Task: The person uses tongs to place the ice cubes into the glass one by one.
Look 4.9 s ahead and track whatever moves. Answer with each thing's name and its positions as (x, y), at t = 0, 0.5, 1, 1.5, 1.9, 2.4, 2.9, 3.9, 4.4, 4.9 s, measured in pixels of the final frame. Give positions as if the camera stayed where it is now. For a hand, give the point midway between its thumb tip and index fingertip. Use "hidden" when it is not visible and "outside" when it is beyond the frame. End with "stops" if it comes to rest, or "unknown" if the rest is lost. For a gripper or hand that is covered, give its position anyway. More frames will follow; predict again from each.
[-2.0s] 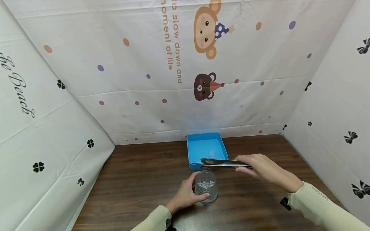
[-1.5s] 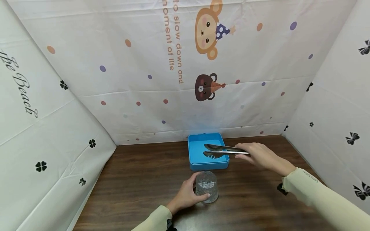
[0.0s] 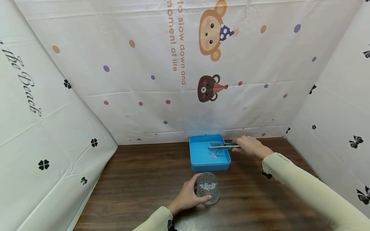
metal tongs: (227, 146) (227, 146) (227, 147) (227, 147) (227, 143) (228, 143) (227, 148) (229, 171) (228, 167) (228, 151)
clear ice cube: (214, 153) (214, 153) (214, 152) (214, 151) (212, 146) (213, 145) (210, 150) (209, 175) hidden hidden
right hand: (236, 151) (235, 151) (234, 152) (235, 152) (236, 149) (237, 148) (239, 155) (245, 178) (239, 174) (238, 157)

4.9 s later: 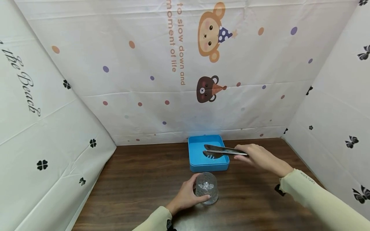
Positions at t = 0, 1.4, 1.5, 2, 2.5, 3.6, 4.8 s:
metal tongs: (227, 151) (224, 145) (223, 146) (222, 147) (222, 148) (222, 144) (225, 153)
clear ice cube: (209, 156) (209, 156) (209, 156) (209, 156) (208, 153) (206, 148) (208, 156)
right hand: (236, 158) (229, 148) (229, 149) (228, 150) (228, 151) (229, 149) (235, 159)

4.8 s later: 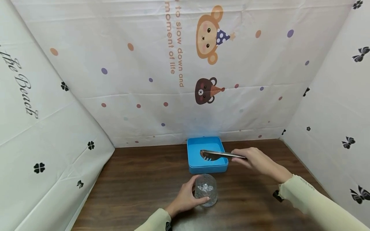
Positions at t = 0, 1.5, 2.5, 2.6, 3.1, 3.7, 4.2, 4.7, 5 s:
metal tongs: (224, 155) (226, 164) (229, 143) (228, 143) (228, 143) (227, 145) (226, 149) stops
right hand: (233, 160) (236, 168) (236, 146) (237, 146) (237, 145) (235, 147) (233, 152) (234, 155) (234, 156)

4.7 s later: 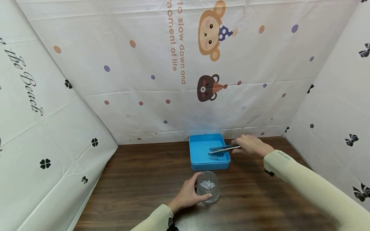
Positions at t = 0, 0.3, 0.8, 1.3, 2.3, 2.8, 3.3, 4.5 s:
metal tongs: (227, 148) (228, 149) (228, 149) (226, 147) (227, 143) (227, 146) (229, 163) (236, 155)
clear ice cube: (215, 157) (216, 156) (218, 156) (213, 152) (211, 146) (210, 149) (209, 168) hidden
right hand: (236, 153) (236, 153) (235, 152) (234, 152) (235, 146) (236, 153) (240, 169) (247, 162)

